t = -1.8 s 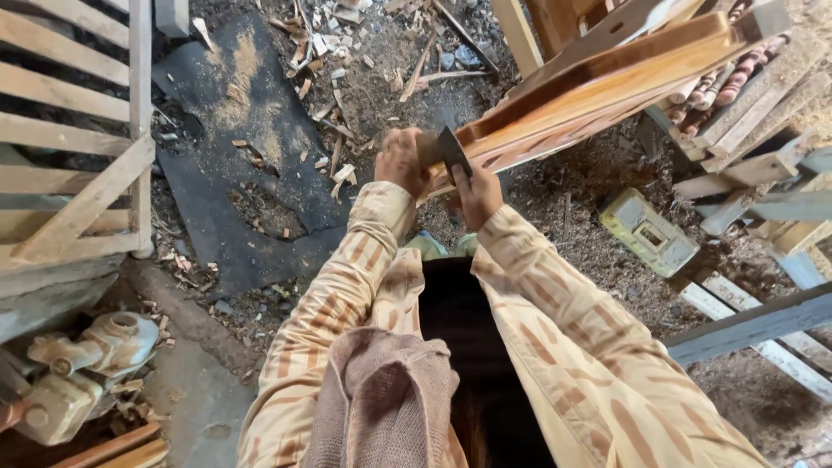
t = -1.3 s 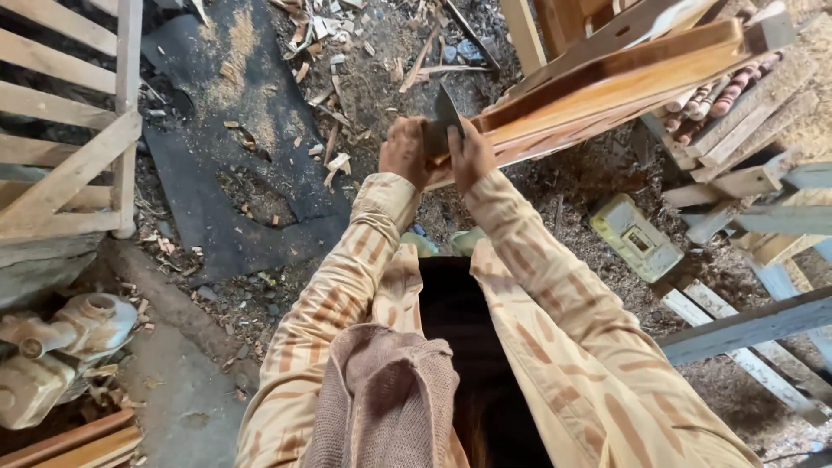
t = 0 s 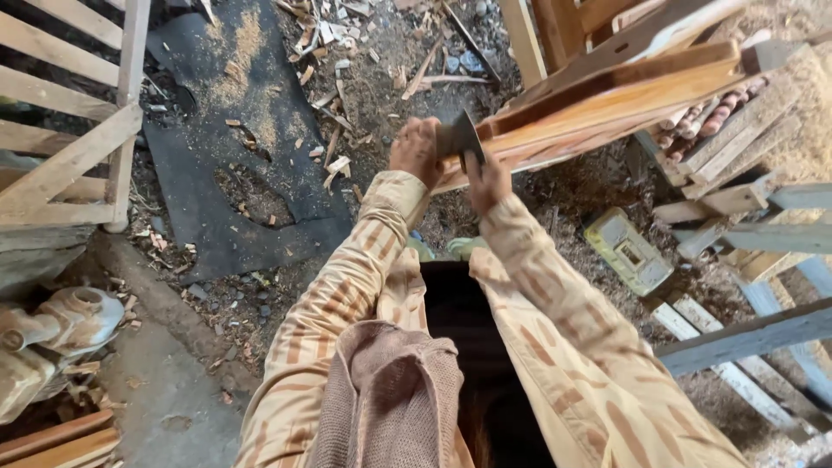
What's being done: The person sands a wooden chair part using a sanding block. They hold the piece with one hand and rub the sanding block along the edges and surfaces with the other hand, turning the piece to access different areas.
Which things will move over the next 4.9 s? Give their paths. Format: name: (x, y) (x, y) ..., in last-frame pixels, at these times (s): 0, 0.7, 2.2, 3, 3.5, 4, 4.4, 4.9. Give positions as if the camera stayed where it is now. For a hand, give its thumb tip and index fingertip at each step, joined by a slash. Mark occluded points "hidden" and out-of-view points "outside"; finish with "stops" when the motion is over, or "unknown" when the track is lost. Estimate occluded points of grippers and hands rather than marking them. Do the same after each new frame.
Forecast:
varnished wooden chair part: (601, 110) (602, 109) (603, 106) (607, 102) (604, 109) (616, 107) (661, 112) (669, 107)
dark flat sanding pad: (467, 140) (466, 137) (465, 131) (504, 171) (515, 172) (660, 166) (777, 116) (775, 57)
left hand: (444, 168)/(432, 127) (441, 168)/(431, 125) (443, 169)/(430, 124) (457, 160)/(455, 140) (458, 153)/(451, 135) (496, 126)/(497, 118) (632, 123)/(620, 87) (686, 108)/(658, 79)
right hand: (459, 155)/(462, 162) (458, 148)/(459, 146) (457, 141)/(458, 141) (504, 185)/(498, 194) (512, 181)/(513, 184) (657, 173)/(655, 179) (760, 113)/(782, 114) (750, 68)/(794, 47)

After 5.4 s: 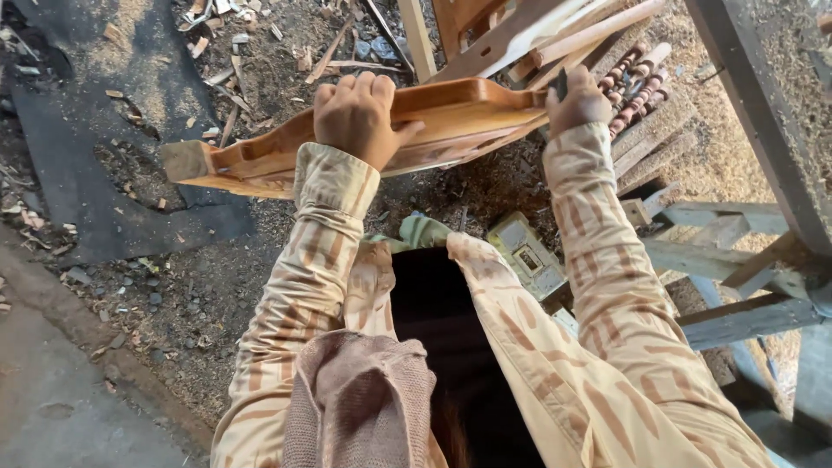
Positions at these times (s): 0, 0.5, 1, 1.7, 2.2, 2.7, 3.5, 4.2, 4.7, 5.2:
varnished wooden chair part: (397, 135) (383, 138) (372, 136) (368, 133) (367, 141) (360, 140) (363, 132) (365, 127) stops
dark flat sanding pad: (560, 85) (563, 103) (563, 81) (563, 69) (563, 83) (583, 144) (577, 115) (572, 90) (569, 86) (566, 84)
right hand: (551, 87)/(568, 81) (557, 105)/(573, 96) (569, 82)/(567, 76) (555, 81)/(566, 67) (561, 84)/(566, 78) (572, 165)/(588, 148) (587, 156)/(556, 130) (566, 100)/(587, 82) (558, 91)/(578, 89) (554, 86)/(579, 81)

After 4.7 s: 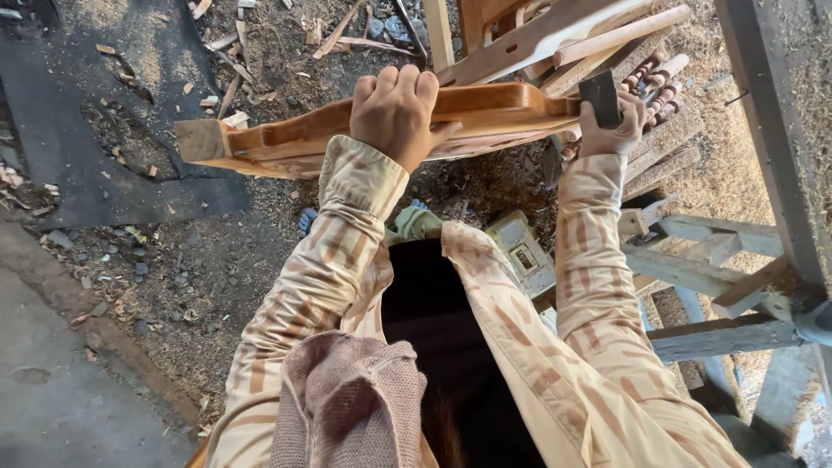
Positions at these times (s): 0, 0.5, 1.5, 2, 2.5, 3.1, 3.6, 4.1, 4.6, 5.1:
varnished wooden chair part: (397, 130) (399, 131) (397, 132) (398, 132) (395, 132) (396, 127) (401, 124) (401, 124) (413, 138) (395, 140)
dark flat sanding pad: (599, 100) (598, 99) (593, 82) (596, 71) (674, 142) (595, 79) (595, 80) (686, 153) (581, 51) (572, 26)
left hand: (460, 129)/(421, 93) (461, 127)/(417, 98) (463, 134)/(418, 101) (462, 132)/(419, 98) (461, 128)/(418, 97) (461, 122)/(416, 88) (457, 121)/(414, 84) (458, 119)/(409, 90) (388, 109)/(365, 76) (244, 125)/(223, 104)
right hand: (587, 104)/(609, 104) (586, 99)/(612, 98) (583, 86)/(603, 81) (584, 80)/(605, 71) (657, 129)/(676, 128) (589, 82)/(599, 82) (586, 81)/(605, 75) (623, 139)/(670, 194) (563, 54)/(576, 35) (538, 13)/outside

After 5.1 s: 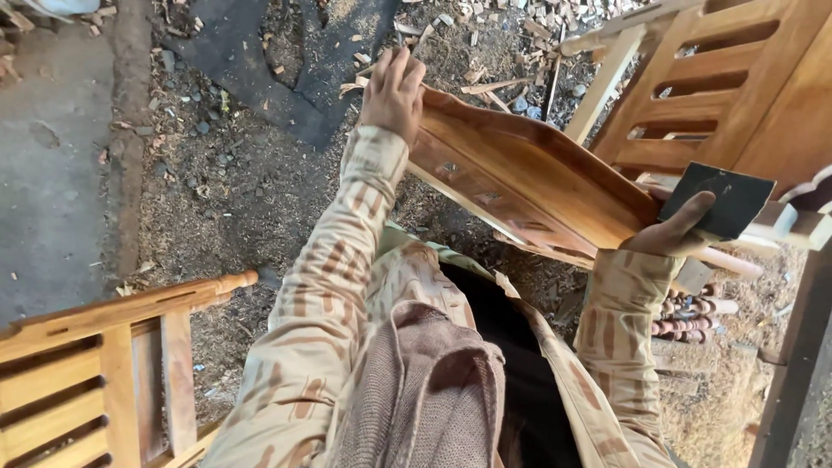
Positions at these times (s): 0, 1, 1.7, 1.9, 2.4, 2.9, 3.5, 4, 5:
varnished wooden chair part: (520, 182) (494, 195) (462, 183) (455, 181) (445, 164) (437, 155) (448, 163) stops
dark flat sanding pad: (716, 202) (490, 83) (344, 35) (340, 73) (342, 81) (358, 98) (360, 103) (355, 79) (347, 85)
left hand: (418, 90)/(420, 66) (406, 112)/(371, 86) (363, 40)/(354, 39) (357, 74)/(356, 60) (347, 91)/(361, 69) (365, 101)/(372, 88) (359, 107)/(366, 115) (359, 88)/(370, 70) (351, 79)/(363, 78)
right hand: (702, 174)/(712, 166) (477, 96)/(490, 83) (461, 103)/(471, 105) (450, 101)/(464, 100) (467, 100)/(475, 102) (466, 91)/(470, 100) (471, 119)/(487, 124) (475, 119)/(492, 126) (474, 128)/(485, 128)

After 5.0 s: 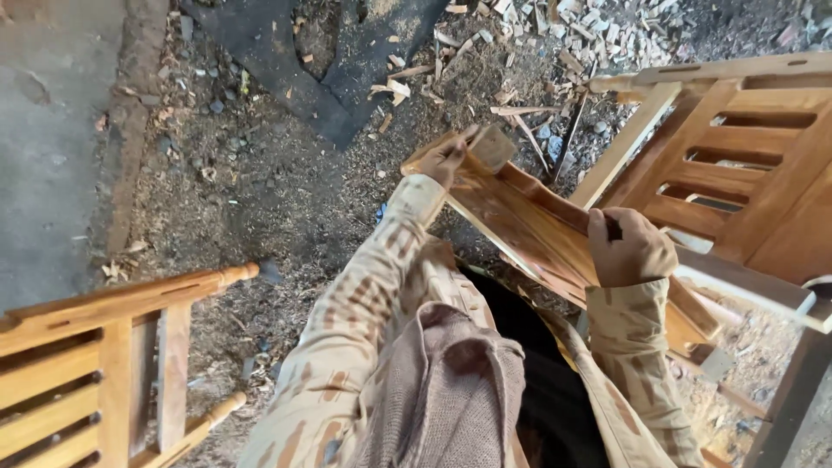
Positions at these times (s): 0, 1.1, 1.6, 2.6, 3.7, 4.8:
varnished wooden chair part: (559, 244) (583, 253) (586, 261) (596, 262) (598, 257) (580, 275)
dark flat sanding pad: (462, 140) (475, 137) (460, 150) (478, 157) (480, 178) (490, 171)
left hand: (469, 137)/(477, 135) (474, 148)/(491, 143) (462, 146)/(470, 144) (478, 165)/(487, 168) (471, 180)/(485, 184) (494, 177)/(475, 167)
right hand: (595, 213)/(606, 216) (597, 217)/(609, 218) (593, 225)/(604, 227) (581, 245)/(588, 249) (584, 256)/(590, 259) (482, 200)/(483, 162)

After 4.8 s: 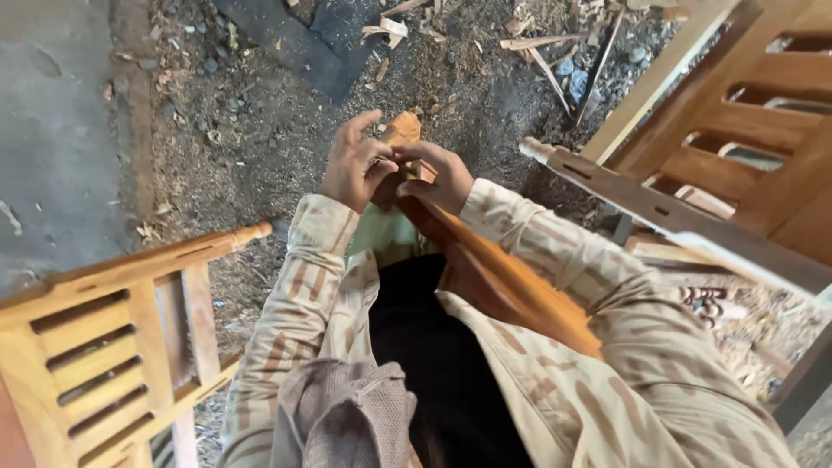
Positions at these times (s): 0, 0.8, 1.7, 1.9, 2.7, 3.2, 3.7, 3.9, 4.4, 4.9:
varnished wooden chair part: (501, 276) (476, 253) (479, 256) (481, 262) (483, 254) (481, 246) (483, 246) (477, 249) (476, 253) (473, 257)
dark flat sanding pad: (400, 159) (393, 151) (373, 168) (359, 172) (394, 143) (390, 170) (393, 144) (397, 140) (392, 160) (397, 140)
left hand: (400, 168)/(385, 154) (349, 161)/(364, 169) (328, 175)/(316, 150) (315, 168)/(315, 149) (355, 148)/(345, 132) (343, 153)/(349, 137) (343, 155)/(348, 137) (341, 156)/(345, 137) (342, 162)/(346, 143) (338, 164)/(341, 147)
right hand: (394, 192)/(394, 148) (413, 178)/(387, 161) (399, 188)/(365, 157) (395, 220)/(353, 173) (400, 171)/(385, 147) (394, 186)/(386, 179) (386, 142)/(388, 141) (398, 155)/(389, 150) (388, 177)/(388, 170) (397, 154)/(392, 150)

